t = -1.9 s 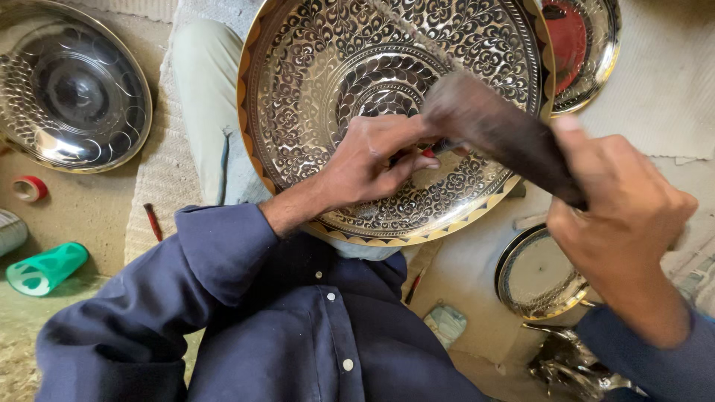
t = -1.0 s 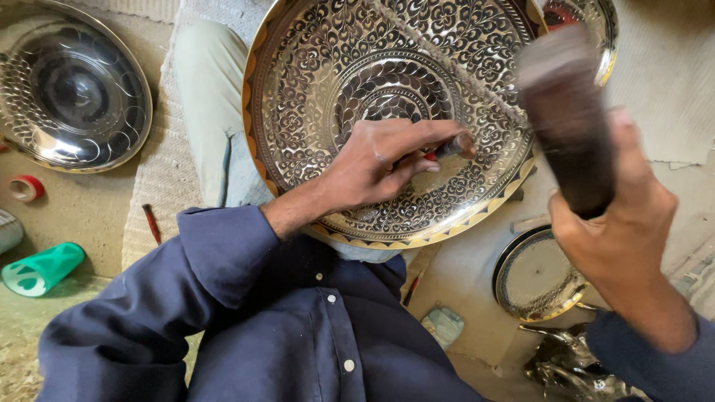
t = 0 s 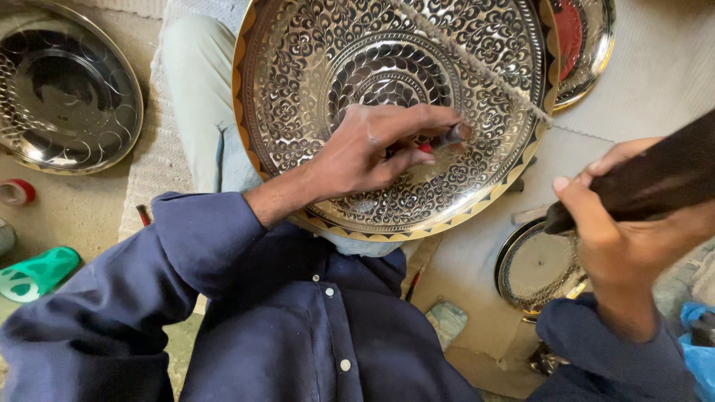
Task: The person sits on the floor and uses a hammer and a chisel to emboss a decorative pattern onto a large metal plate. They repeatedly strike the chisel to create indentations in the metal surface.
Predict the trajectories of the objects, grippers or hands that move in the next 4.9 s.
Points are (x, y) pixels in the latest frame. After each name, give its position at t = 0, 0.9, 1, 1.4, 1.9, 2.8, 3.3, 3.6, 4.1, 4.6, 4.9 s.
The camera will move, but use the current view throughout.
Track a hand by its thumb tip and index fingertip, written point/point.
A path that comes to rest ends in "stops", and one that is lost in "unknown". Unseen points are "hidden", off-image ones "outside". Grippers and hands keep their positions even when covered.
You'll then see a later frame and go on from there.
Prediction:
dark wooden mallet: (648, 179) (555, 127) (541, 142) (537, 139) (520, 143) (654, 192) (592, 124) (508, 146) (603, 121) (514, 149) (520, 144)
metal chisel with red band: (445, 140) (447, 143) (447, 144) (446, 145) (440, 148) (442, 145) (445, 148) (436, 152) (440, 149) (437, 152) (440, 143)
left hand: (426, 155)/(454, 114) (423, 158)/(461, 118) (423, 159)/(458, 119) (427, 161)/(461, 119) (429, 160)/(462, 121) (412, 156)/(455, 119) (417, 161)/(454, 123) (419, 160)/(456, 125) (424, 166)/(455, 130) (427, 164)/(458, 127) (418, 152)/(456, 114)
right hand: (577, 179)/(629, 129) (554, 185)/(581, 143) (552, 182)/(580, 151) (558, 187)/(592, 138) (564, 190)/(575, 137) (573, 185)/(622, 169) (531, 188)/(607, 131) (556, 189)/(557, 137) (537, 189)/(633, 118) (566, 195)/(565, 143) (558, 193)/(599, 138)

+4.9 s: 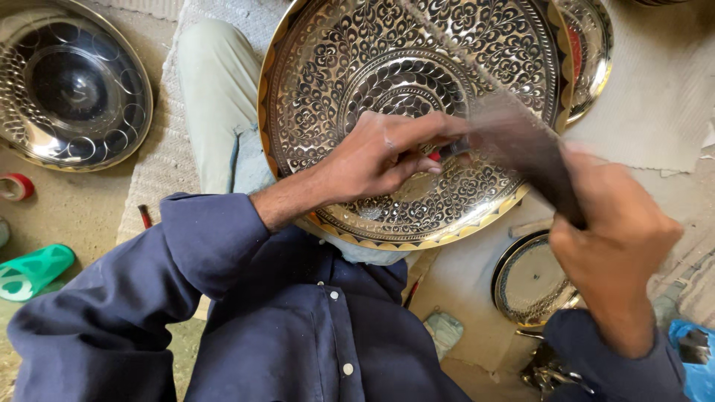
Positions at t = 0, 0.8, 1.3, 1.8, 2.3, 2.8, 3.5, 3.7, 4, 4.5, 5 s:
dark wooden mallet: (527, 154) (539, 167) (586, 161) (517, 165) (632, 148) (548, 167) (600, 261) (617, 274) (625, 313) (577, 218) (553, 207)
metal chisel with red band: (450, 151) (447, 161) (447, 165) (444, 165) (444, 153) (444, 131) (445, 170) (445, 176) (447, 177) (451, 179) (452, 183)
left hand: (428, 159)/(467, 123) (418, 170)/(467, 140) (418, 173)/(467, 146) (418, 171)/(461, 145) (428, 168)/(462, 130) (439, 152)/(467, 110) (423, 184)/(467, 148) (430, 188)/(473, 160) (432, 188)/(475, 160) (430, 187)/(475, 161) (424, 186)/(479, 166)
right hand: (562, 203)/(606, 150) (536, 214)/(594, 171) (538, 212)/(606, 163) (545, 207)/(562, 157) (545, 207)/(592, 167) (525, 215)/(596, 175) (495, 262)/(569, 254) (523, 266)/(613, 273) (566, 282)/(707, 332) (526, 251)/(578, 225) (520, 239)/(586, 205)

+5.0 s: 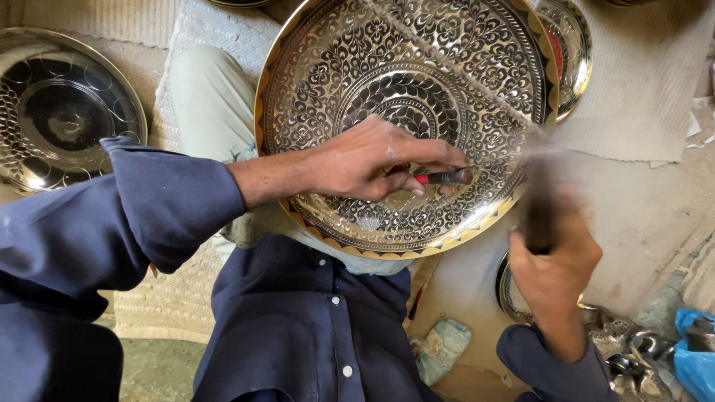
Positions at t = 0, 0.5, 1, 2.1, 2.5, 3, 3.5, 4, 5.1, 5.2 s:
dark wooden mallet: (541, 195) (526, 185) (554, 188) (616, 259) (525, 203) (581, 197) (498, 196) (564, 192) (515, 217) (542, 217)
metal chisel with red band: (442, 178) (440, 178) (438, 178) (434, 177) (432, 178) (432, 178) (430, 178) (433, 165) (424, 182) (425, 184)
left hand: (416, 184)/(466, 159) (420, 186)/(466, 157) (417, 185)/(465, 159) (421, 188)/(465, 158) (413, 190)/(455, 162) (414, 190)/(457, 163) (411, 186)/(450, 164) (420, 188)/(458, 150) (404, 200)/(455, 170) (407, 200)/(458, 174)
right hand: (513, 230)/(572, 190) (516, 221)/(565, 175) (519, 222)/(582, 172) (536, 234)/(635, 232) (502, 230)/(546, 194) (501, 234)/(556, 192) (511, 233)/(551, 194) (503, 235)/(572, 191) (493, 246)/(549, 215) (486, 240)/(560, 209)

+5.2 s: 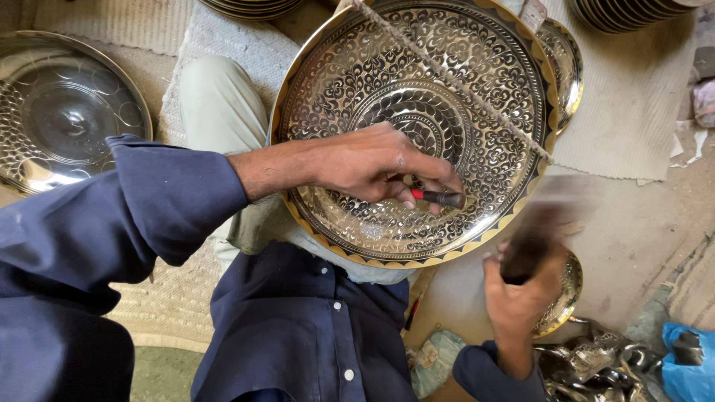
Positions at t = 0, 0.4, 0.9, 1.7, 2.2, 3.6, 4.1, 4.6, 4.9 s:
dark wooden mallet: (542, 232) (543, 232) (495, 223) (498, 221) (568, 228) (501, 243) (550, 241) (491, 231) (540, 243)
left hand: (419, 212)/(469, 190) (414, 213)/(466, 190) (414, 208)/(457, 190) (421, 209)/(459, 198) (423, 208)/(473, 182) (410, 201)/(468, 198) (411, 207)/(466, 199) (411, 213)/(455, 208) (416, 218)/(471, 203)
right hand: (489, 253)/(559, 225) (488, 257)/(550, 224) (499, 258)/(527, 230) (503, 257)/(534, 223) (497, 251)/(567, 220) (468, 272)/(533, 248) (486, 266)/(532, 238) (485, 265)/(533, 237) (485, 264)/(548, 237)

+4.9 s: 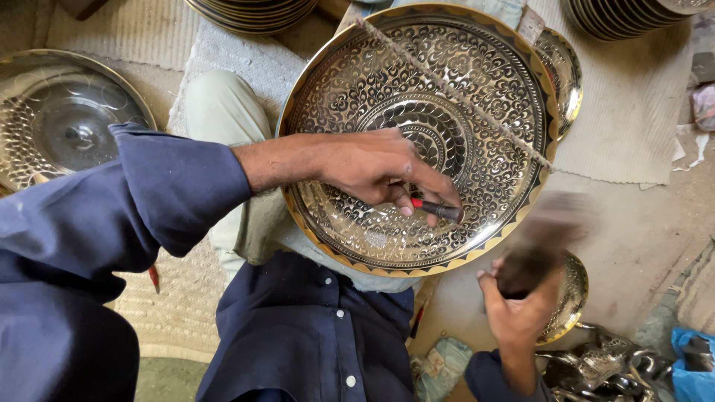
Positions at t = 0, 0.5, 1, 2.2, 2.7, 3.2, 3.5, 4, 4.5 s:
dark wooden mallet: (538, 246) (592, 262) (530, 246) (519, 254) (530, 254) (487, 240) (548, 259) (581, 275) (522, 277)
metal chisel with red band: (436, 209) (441, 197) (440, 185) (428, 206) (428, 205) (428, 206) (431, 209) (437, 200) (437, 190)
left hand: (414, 222)/(467, 207) (416, 206)/(467, 191) (410, 192)/(462, 183) (401, 210)/(457, 201) (401, 211)/(455, 202) (397, 212)/(458, 209) (402, 215)/(459, 206) (408, 202)/(465, 196) (399, 200)/(455, 188)
right hand: (485, 268)/(546, 240) (492, 269)/(581, 253) (482, 271)/(548, 246) (479, 270)/(529, 245) (483, 268)/(513, 246) (484, 270)/(526, 245) (485, 270)/(539, 245) (493, 270)/(575, 260) (463, 280)/(530, 266)

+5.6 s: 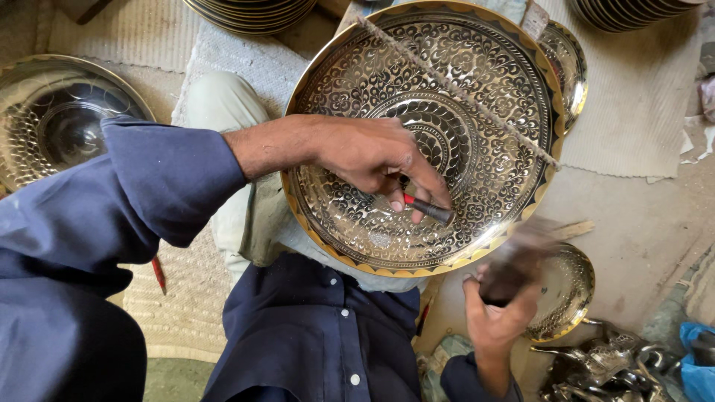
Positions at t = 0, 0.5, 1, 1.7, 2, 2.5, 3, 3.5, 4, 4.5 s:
dark wooden mallet: (516, 264) (488, 253) (506, 262) (552, 285) (534, 274) (499, 313) (489, 350) (478, 317) (501, 350) (461, 296)
metal chisel with red band: (428, 208) (425, 206) (429, 210) (436, 198) (434, 210) (461, 229) (436, 257) stops
left hand: (397, 204)/(453, 207) (398, 206)/(449, 206) (402, 203)/(457, 212) (408, 200)/(458, 199) (411, 211)/(468, 211) (443, 233)/(485, 236) (410, 251)/(461, 276) (408, 251)/(458, 277) (407, 252)/(456, 280) (411, 253)/(452, 280)
right hand: (472, 272)/(538, 253) (474, 273)/(523, 247) (481, 272)/(531, 248) (483, 275)/(553, 268) (483, 273)/(549, 262) (440, 287)/(481, 283) (443, 306)/(457, 317) (454, 305)/(497, 322) (457, 300)/(468, 304) (458, 301)/(489, 310)

